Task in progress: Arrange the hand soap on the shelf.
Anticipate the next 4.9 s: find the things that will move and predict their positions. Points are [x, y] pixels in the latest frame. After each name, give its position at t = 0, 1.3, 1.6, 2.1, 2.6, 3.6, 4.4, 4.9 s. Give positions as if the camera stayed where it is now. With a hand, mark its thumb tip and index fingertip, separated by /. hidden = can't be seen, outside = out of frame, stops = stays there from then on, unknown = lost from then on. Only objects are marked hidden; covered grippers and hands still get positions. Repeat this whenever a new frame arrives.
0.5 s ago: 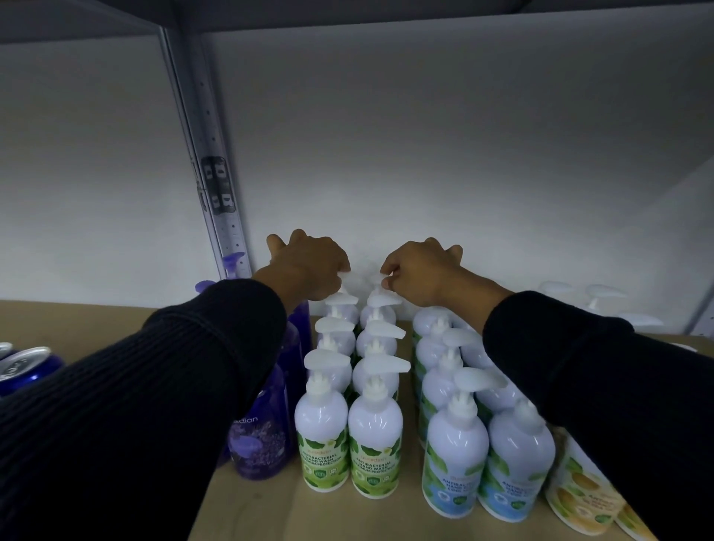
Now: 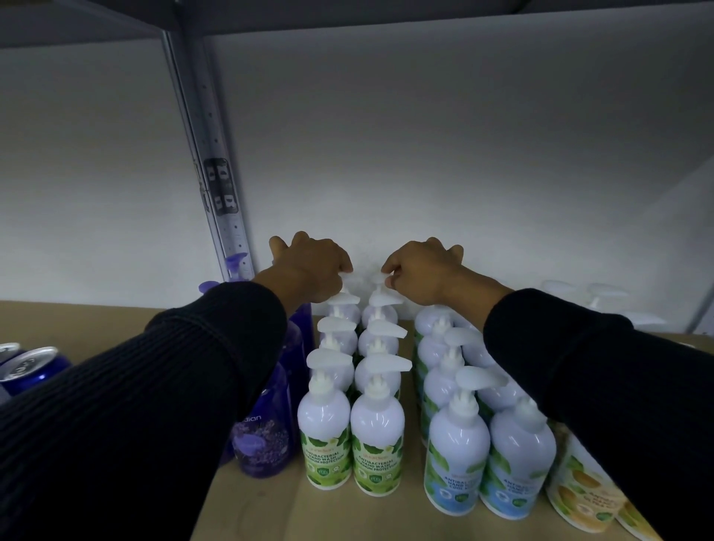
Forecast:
purple hand soap pump bottle: [301, 326] [301, 326] [301, 326] [301, 326] [301, 326] [301, 326] [294, 307] [295, 306]
left hand: [337, 271]/[351, 262] [168, 316]/[184, 304] [178, 310]/[179, 303] [184, 295]/[180, 289] [208, 285]/[232, 278] [219, 284]/[229, 277] [244, 248]/[226, 258] [238, 253]/[237, 261]
right hand: [388, 270]/[380, 265] [243, 319]/[256, 313] [246, 312]/[258, 314] [257, 302]/[258, 320] [274, 280]/[260, 269] [256, 284]/[279, 289] [284, 255]/[278, 250] [276, 255]/[284, 256]

